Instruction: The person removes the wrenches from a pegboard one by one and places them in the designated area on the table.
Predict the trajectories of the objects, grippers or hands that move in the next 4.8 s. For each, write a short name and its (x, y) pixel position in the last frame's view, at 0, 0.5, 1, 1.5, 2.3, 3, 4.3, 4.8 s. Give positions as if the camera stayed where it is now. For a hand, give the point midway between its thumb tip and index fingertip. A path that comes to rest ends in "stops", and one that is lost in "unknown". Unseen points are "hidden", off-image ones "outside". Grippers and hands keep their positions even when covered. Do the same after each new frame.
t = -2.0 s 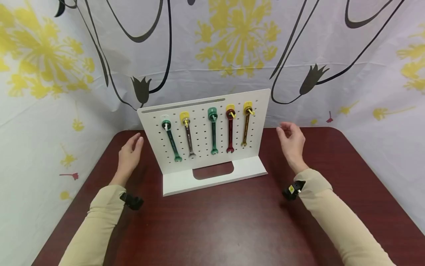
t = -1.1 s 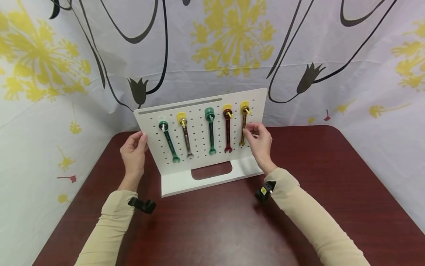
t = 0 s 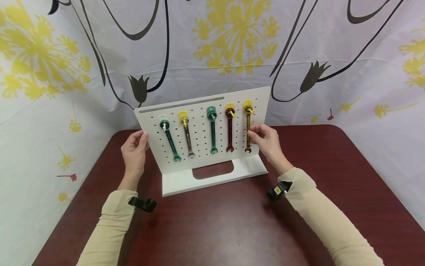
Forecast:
gold wrench: (248, 130) (254, 134) (259, 139) (262, 136) (287, 150) (287, 160) stops
right hand: (252, 131) (259, 137) (263, 141) (267, 138) (290, 150) (291, 160) stops

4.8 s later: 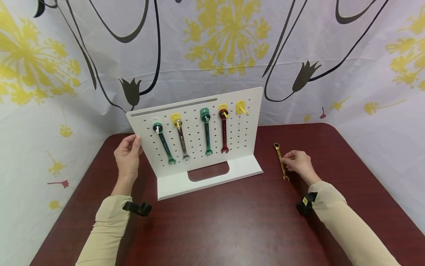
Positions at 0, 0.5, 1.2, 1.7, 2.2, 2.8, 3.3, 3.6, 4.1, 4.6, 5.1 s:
red wrench: (224, 132) (224, 132) (224, 132) (224, 132) (223, 132) (224, 133) (226, 135) (227, 136) (230, 139) (233, 144) (235, 146)
right hand: (287, 160) (275, 147) (238, 138) (231, 136) (228, 137) (228, 138) (231, 139) (233, 141) (236, 145) (239, 150) (241, 150)

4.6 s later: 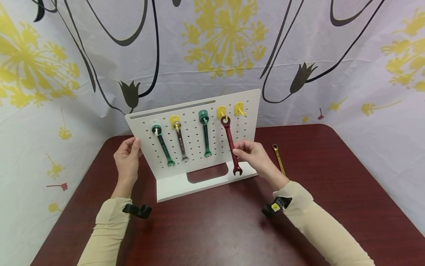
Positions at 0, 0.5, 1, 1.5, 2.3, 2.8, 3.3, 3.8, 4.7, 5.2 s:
red wrench: (232, 145) (233, 147) (242, 146) (266, 145) (290, 155) (292, 161) (292, 165) stops
right hand: (237, 151) (239, 151) (248, 151) (271, 150) (294, 158) (297, 163) (297, 166) stops

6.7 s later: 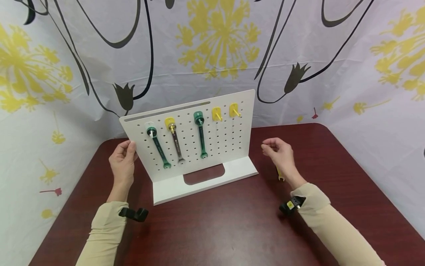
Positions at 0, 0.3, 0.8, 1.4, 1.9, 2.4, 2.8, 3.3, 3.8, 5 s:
right hand: (267, 144) (243, 143) (224, 142) (212, 144) (207, 145) (206, 146) (207, 147) (210, 148) (212, 150) (213, 151)

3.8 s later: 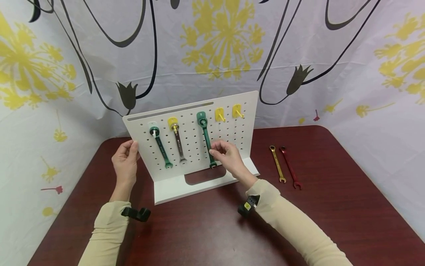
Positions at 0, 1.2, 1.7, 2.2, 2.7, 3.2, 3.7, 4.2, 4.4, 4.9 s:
large green wrench: (208, 143) (210, 145) (210, 145) (210, 146) (210, 147) (211, 149) (212, 149) (213, 149) (214, 149) (221, 151)
right hand: (214, 150) (216, 152) (216, 152) (215, 153) (217, 155) (218, 157) (218, 157) (218, 156) (220, 157) (227, 159)

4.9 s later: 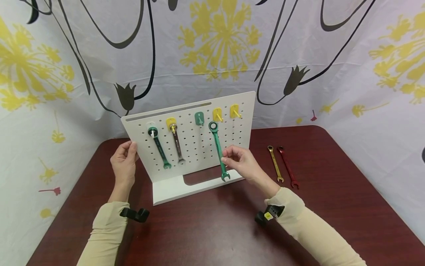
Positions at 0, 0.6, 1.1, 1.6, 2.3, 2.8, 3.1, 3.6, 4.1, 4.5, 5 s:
large green wrench: (219, 151) (234, 153) (248, 152) (261, 152) (281, 153) (290, 156) (295, 157) (299, 160) (299, 164) stops
right hand: (225, 159) (240, 161) (253, 160) (266, 158) (286, 157) (296, 159) (301, 161) (304, 164) (305, 168) stops

